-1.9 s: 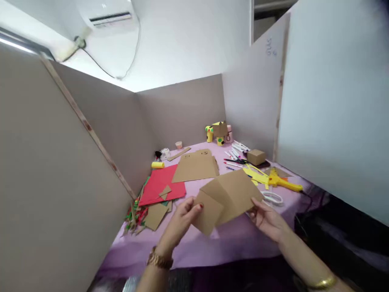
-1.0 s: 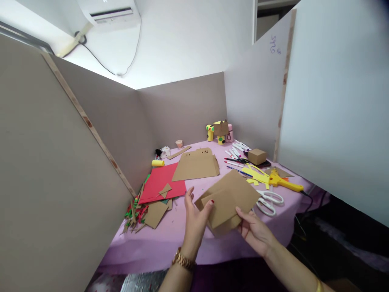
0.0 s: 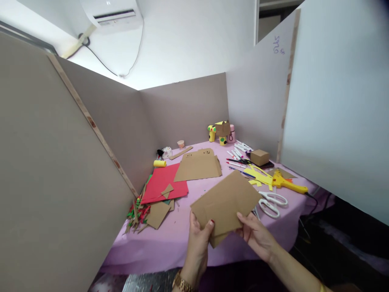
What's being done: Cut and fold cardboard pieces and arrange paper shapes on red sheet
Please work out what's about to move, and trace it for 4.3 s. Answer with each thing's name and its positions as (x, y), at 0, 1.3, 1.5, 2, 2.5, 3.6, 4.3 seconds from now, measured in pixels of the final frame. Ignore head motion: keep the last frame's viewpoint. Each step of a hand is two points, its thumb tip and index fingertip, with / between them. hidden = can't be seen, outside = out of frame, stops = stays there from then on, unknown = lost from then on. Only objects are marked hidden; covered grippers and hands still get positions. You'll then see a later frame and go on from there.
small brown cardboard square: (222, 218) (220, 225) (220, 229) (217, 222) stops
left hand: (213, 219)/(200, 204) (208, 219)/(203, 216) (208, 221)/(203, 209) (205, 223)/(202, 222) (205, 225)/(205, 221) (214, 227)/(204, 213) (208, 224)/(204, 213)
right hand: (236, 214)/(237, 211) (238, 200)/(234, 196) (237, 200)/(233, 197) (239, 204)/(235, 198) (231, 213)/(229, 207) (227, 213)/(226, 209) (227, 213)/(226, 211)

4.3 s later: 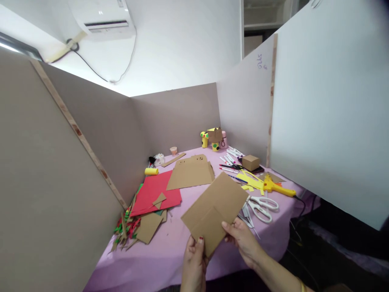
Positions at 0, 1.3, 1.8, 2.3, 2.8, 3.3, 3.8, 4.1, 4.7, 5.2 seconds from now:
large brown cardboard rectangle: (215, 208) (204, 210) (195, 201) (206, 204) (204, 209) (202, 209) (203, 210) (203, 212) (204, 210) (213, 201)
small brown cardboard square: (210, 230) (194, 224) (188, 222) (199, 223) (198, 228) (195, 230) (194, 232) (195, 232) (195, 231) (198, 239)
left hand: (203, 235)/(199, 223) (187, 227)/(187, 219) (181, 228)/(181, 218) (181, 226)/(186, 218) (176, 230)/(182, 218) (172, 231)/(181, 218) (183, 225)/(184, 221) (183, 225)/(185, 221) (189, 225)/(186, 218) (192, 228)/(190, 225)
right hand: (222, 222)/(221, 220) (203, 214)/(196, 203) (214, 214)/(220, 206) (209, 225)/(211, 229) (207, 233)/(212, 238) (207, 231)/(211, 236) (208, 230)/(205, 239) (208, 231)/(208, 240) (211, 227)/(212, 238) (223, 210)/(223, 219)

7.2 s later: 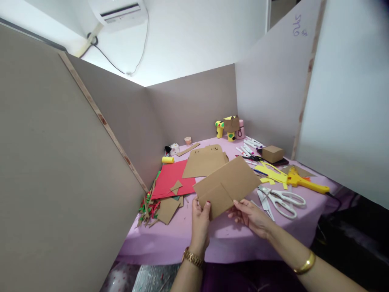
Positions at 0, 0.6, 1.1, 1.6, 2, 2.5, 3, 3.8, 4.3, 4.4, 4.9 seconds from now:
large brown cardboard rectangle: (227, 187) (231, 196) (228, 193) (230, 192) (225, 184) (228, 187) (226, 195) (227, 196) (228, 197) (228, 197) (227, 193)
small brown cardboard square: (217, 200) (219, 207) (217, 204) (217, 206) (216, 202) (217, 203) (216, 207) (216, 208) (216, 209) (216, 209) (215, 206)
left hand: (208, 201)/(204, 194) (213, 207)/(210, 199) (212, 204)/(208, 197) (213, 205)/(210, 201) (209, 203)/(206, 197) (210, 204)/(207, 199) (209, 208)/(206, 202) (214, 217)/(200, 206) (204, 221)/(197, 207) (208, 222)/(200, 207) (223, 209)/(195, 199)
right hand: (232, 202)/(232, 207) (232, 212)/(233, 218) (230, 206)/(223, 198) (231, 212)/(223, 198) (234, 209)/(237, 205) (231, 208)/(235, 217) (221, 199)/(216, 186) (224, 200)/(221, 192) stops

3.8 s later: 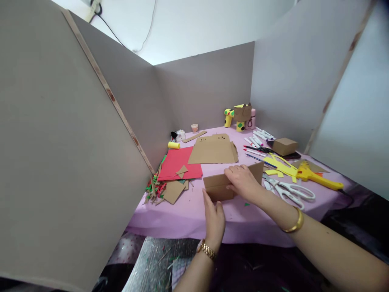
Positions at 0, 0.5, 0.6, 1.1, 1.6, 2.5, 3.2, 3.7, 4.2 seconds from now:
large brown cardboard rectangle: (233, 182) (234, 183) (234, 183) (233, 180) (234, 180) (234, 179) (234, 183) (231, 178) (245, 184)
small brown cardboard square: (221, 193) (221, 193) (221, 193) (220, 190) (220, 190) (220, 190) (220, 194) (219, 191) (232, 201)
left hand: (218, 201)/(204, 190) (208, 204)/(202, 190) (212, 205)/(204, 191) (228, 194)/(200, 183) (228, 190)/(200, 183) (229, 188)/(200, 186) (222, 196)/(210, 185) (222, 193)/(220, 187) (232, 199)/(225, 189)
right hand: (229, 186)/(227, 178) (229, 186)/(228, 178) (229, 186)/(228, 178) (228, 185)/(227, 177) (229, 184)/(227, 177) (225, 183)/(226, 177) (226, 185)/(227, 178) (226, 180)/(227, 170) (249, 201)/(248, 206)

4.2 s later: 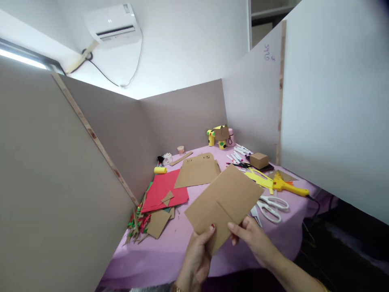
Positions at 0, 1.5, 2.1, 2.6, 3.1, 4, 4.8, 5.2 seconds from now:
large brown cardboard rectangle: (225, 206) (229, 210) (230, 208) (225, 214) (231, 206) (228, 207) (225, 212) (225, 212)
small brown cardboard square: (215, 226) (221, 227) (221, 224) (216, 235) (220, 224) (218, 225) (215, 234) (216, 236)
left hand: (214, 224)/(209, 213) (223, 250)/(210, 225) (218, 244)/(196, 223) (208, 226)/(208, 223) (220, 244)/(205, 219) (210, 237)/(198, 226) (210, 226)/(211, 221) (211, 226)/(213, 224)
right hand: (228, 225)/(229, 230) (231, 221)/(235, 230) (231, 222)/(235, 232) (225, 229)/(230, 241) (230, 219)/(234, 232) (227, 221)/(231, 230) (225, 228)/(228, 237) (224, 230)/(227, 237)

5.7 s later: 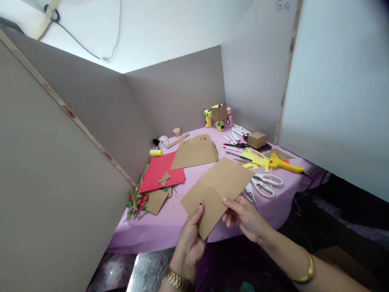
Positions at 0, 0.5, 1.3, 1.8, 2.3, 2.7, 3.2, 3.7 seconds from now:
large brown cardboard rectangle: (217, 191) (218, 192) (216, 191) (218, 189) (215, 195) (217, 195) (218, 200) (214, 202)
small brown cardboard square: (208, 211) (209, 210) (209, 211) (214, 215) (210, 219) (209, 220) (209, 222) (207, 223)
left hand: (205, 205)/(206, 202) (206, 205)/(207, 202) (206, 206)/(204, 201) (204, 209)/(204, 204) (205, 212)/(196, 204) (205, 214)/(197, 205) (206, 215)/(199, 208) (205, 216)/(197, 209)
right hand: (222, 198)/(221, 211) (220, 207)/(222, 211) (217, 216)/(217, 207) (226, 210)/(225, 213) (223, 214)/(223, 220) (224, 211)/(228, 219) (231, 212)/(231, 218) (225, 218)/(226, 219)

